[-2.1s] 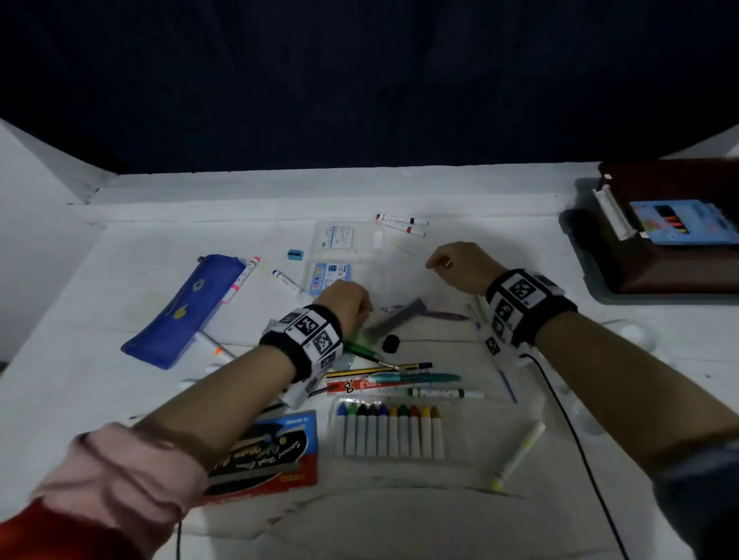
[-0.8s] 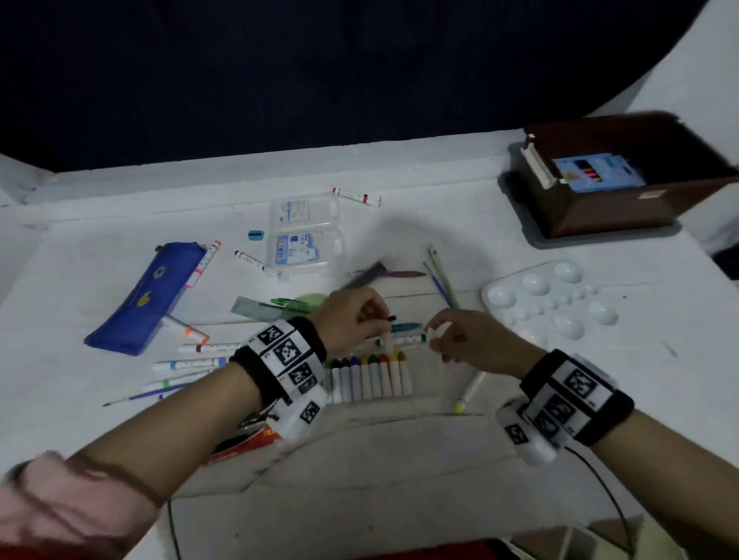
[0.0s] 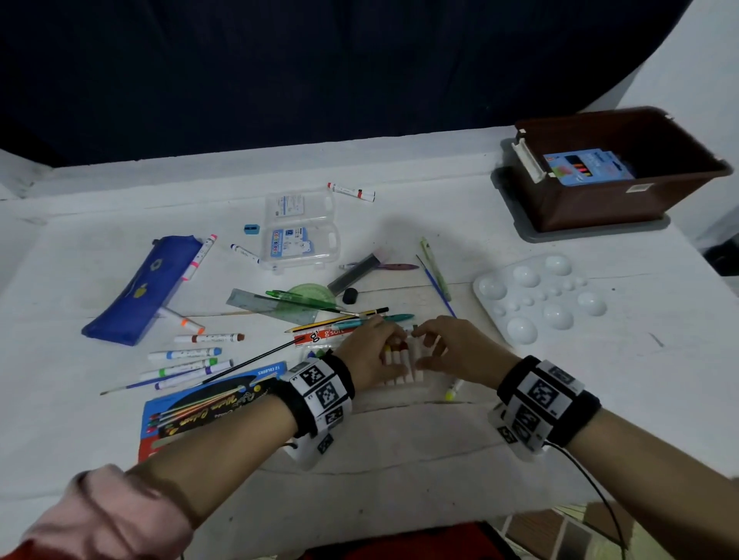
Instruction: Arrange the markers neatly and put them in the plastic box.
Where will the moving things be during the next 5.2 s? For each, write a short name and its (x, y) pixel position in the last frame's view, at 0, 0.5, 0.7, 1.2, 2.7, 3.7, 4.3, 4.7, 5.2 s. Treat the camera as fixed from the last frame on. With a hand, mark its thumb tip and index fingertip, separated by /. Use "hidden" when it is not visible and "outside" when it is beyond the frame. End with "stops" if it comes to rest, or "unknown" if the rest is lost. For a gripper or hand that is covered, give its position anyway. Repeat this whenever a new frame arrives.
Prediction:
left hand: (411, 368)/(404, 338) (418, 377)/(404, 343) (409, 377)/(399, 342) (400, 371)/(396, 349) (397, 382)/(386, 348) (379, 383)/(367, 345) (378, 382)/(368, 344) (377, 383)/(367, 345) (375, 386)/(365, 350)
right hand: (414, 366)/(412, 333) (410, 373)/(410, 342) (414, 376)/(411, 347) (411, 371)/(411, 345) (399, 367)/(390, 348) (386, 371)/(381, 341) (377, 357)/(387, 347) (382, 372)/(382, 350) (382, 381)/(380, 352)

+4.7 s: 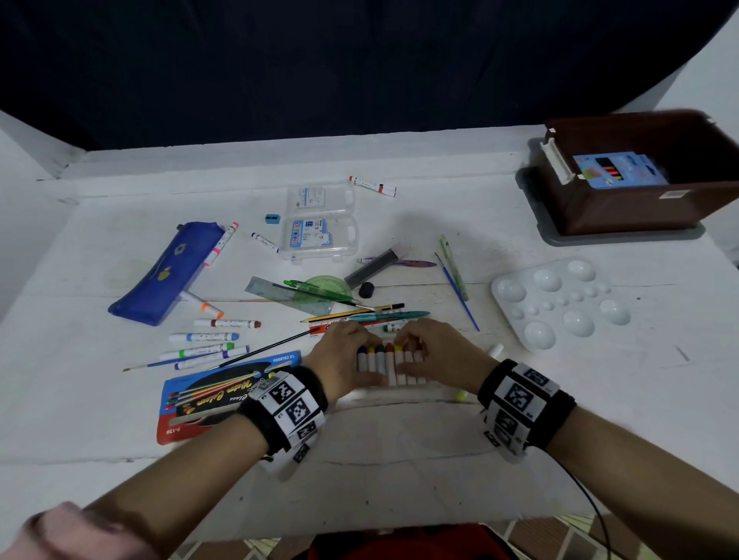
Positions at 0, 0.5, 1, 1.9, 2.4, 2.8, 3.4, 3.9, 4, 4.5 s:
clear tray of paint tubes: (390, 365) (391, 364) (387, 368) (371, 376) (365, 400) (357, 397) (358, 415) (345, 420) (345, 420) (341, 415)
red and blue watercolour box: (225, 393) (225, 393) (225, 393) (242, 396) (240, 400) (237, 404) (241, 393) (267, 436) (275, 441) (214, 445)
left hand: (390, 377)/(381, 339) (388, 380)/(379, 344) (373, 380)/(371, 351) (243, 439)/(255, 366) (247, 441)/(257, 367) (250, 443)/(269, 378) (246, 430)/(250, 349) (252, 377)/(259, 330) (247, 386)/(258, 337) (183, 493)/(177, 414)
right hand: (396, 368)/(396, 345) (395, 376)/(394, 348) (401, 392)/(394, 345) (406, 404)/(408, 338) (391, 432)/(397, 355) (338, 424)/(345, 356) (314, 398)/(326, 350) (283, 380)/(282, 363) (279, 377)/(279, 350) (358, 448)/(373, 359)

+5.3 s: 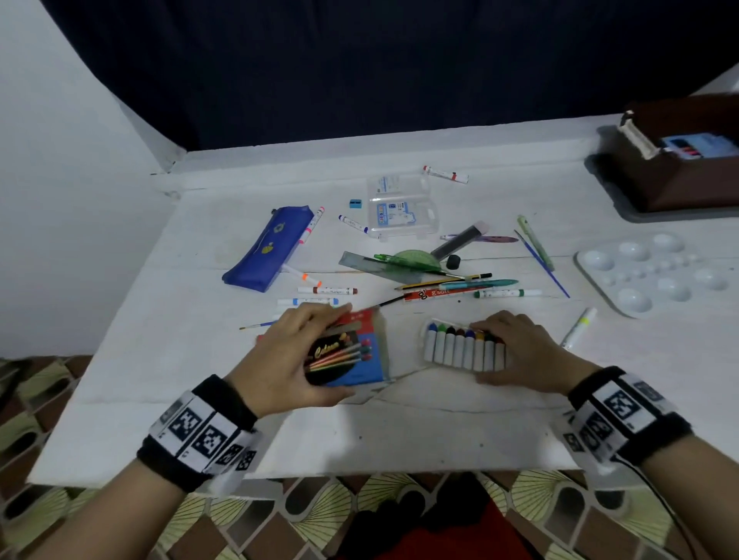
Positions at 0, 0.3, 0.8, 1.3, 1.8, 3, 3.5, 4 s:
clear tray of paint tubes: (470, 349) (446, 347) (432, 367) (435, 365) (456, 360) hidden hidden hidden
red and blue watercolour box: (324, 352) (327, 376) (337, 370) (349, 369) (385, 365) (392, 352) (520, 286) hidden
left hand: (352, 393)/(348, 306) (359, 408)/(357, 345) (370, 399)/(370, 337) (336, 403)/(342, 335) (353, 399)/(359, 336) (337, 354)/(335, 338) (454, 273)/(451, 255) unknown
right hand: (472, 377)/(468, 323) (447, 378)/(447, 319) (436, 393)/(422, 338) (474, 394)/(461, 321) (454, 393)/(444, 332) (452, 343)/(452, 344) (585, 281)/(568, 272) unknown

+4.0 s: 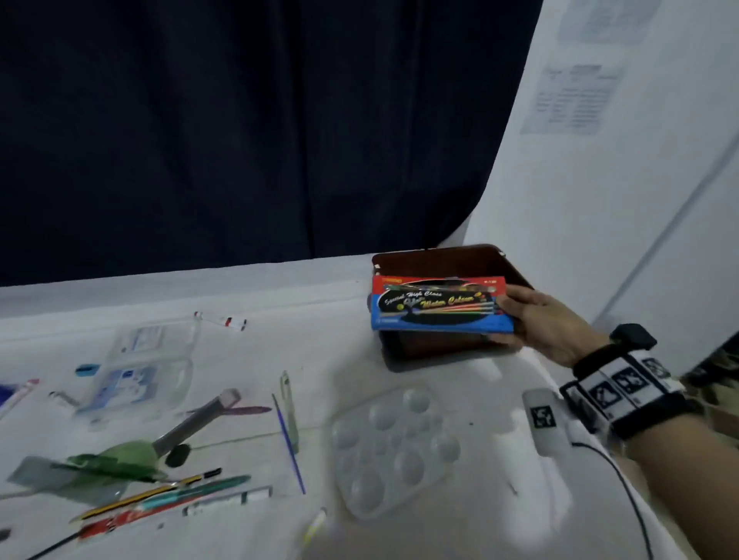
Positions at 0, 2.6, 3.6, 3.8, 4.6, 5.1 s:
clear plastic marker case: (141, 372) (141, 372) (83, 397) (121, 543) outside outside
yellow marker: (314, 528) (314, 528) (314, 528) (314, 528) (314, 528) (305, 549)

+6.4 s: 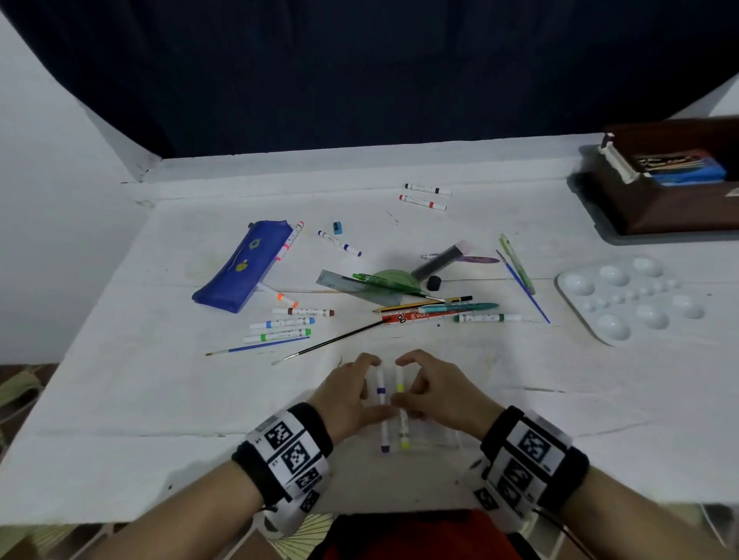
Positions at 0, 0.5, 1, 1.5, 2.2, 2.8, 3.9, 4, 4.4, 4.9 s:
light green marker: (278, 336) (278, 336) (278, 336) (278, 336) (278, 336) (293, 333) (388, 399) (392, 390) (401, 412) (403, 413)
brown marker: (304, 312) (304, 312) (304, 312) (304, 312) (304, 312) (310, 310) (427, 403) (421, 401) (416, 410) (414, 411)
left hand: (401, 406)/(384, 359) (395, 417)/(385, 359) (390, 439)/(385, 359) (389, 441)/(384, 362) (392, 439)/(387, 367) (286, 336)/(293, 334) (392, 401)/(394, 380) (399, 383)/(388, 362) (419, 392)/(406, 365) (417, 450)/(406, 373)
right hand: (389, 399)/(394, 364) (387, 407)/(389, 372) (392, 447)/(383, 368) (380, 447)/(382, 369) (384, 440)/(388, 374) (339, 306)/(338, 300) (423, 421)/(411, 356) (416, 417)/(405, 354) (404, 425)/(400, 355) (409, 448)/(405, 364)

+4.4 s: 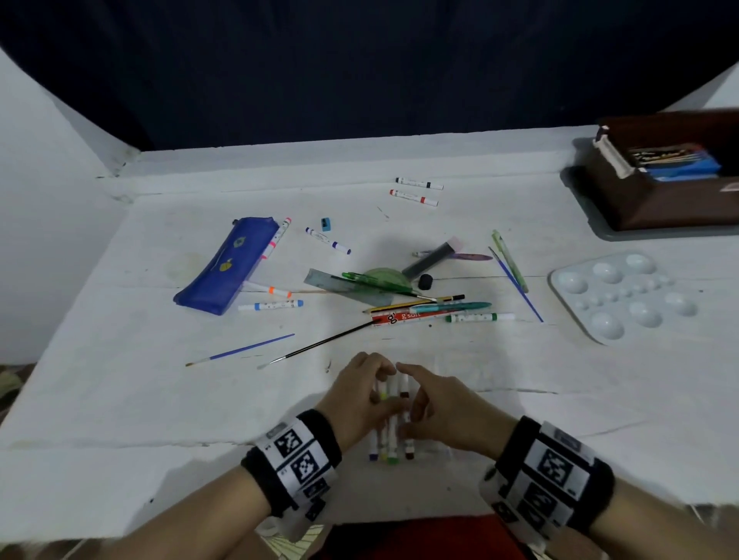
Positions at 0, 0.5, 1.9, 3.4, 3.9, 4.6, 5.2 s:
light blue marker: (271, 305) (271, 305) (283, 301) (416, 402) (424, 413) (416, 415) (417, 416)
dark green marker: (479, 318) (479, 318) (478, 318) (432, 412) stops
left hand: (411, 398)/(397, 370) (408, 459)/(397, 377) (285, 304)/(291, 301) (427, 385)/(412, 349) (431, 441)/(419, 374) (431, 436)/(420, 366) (278, 293)/(287, 283)
right hand: (395, 432)/(391, 359) (400, 456)/(396, 368) (493, 319)/(487, 307) (423, 386)/(426, 365) (430, 439)/(420, 370) (422, 451)/(417, 371) (371, 250)/(366, 251)

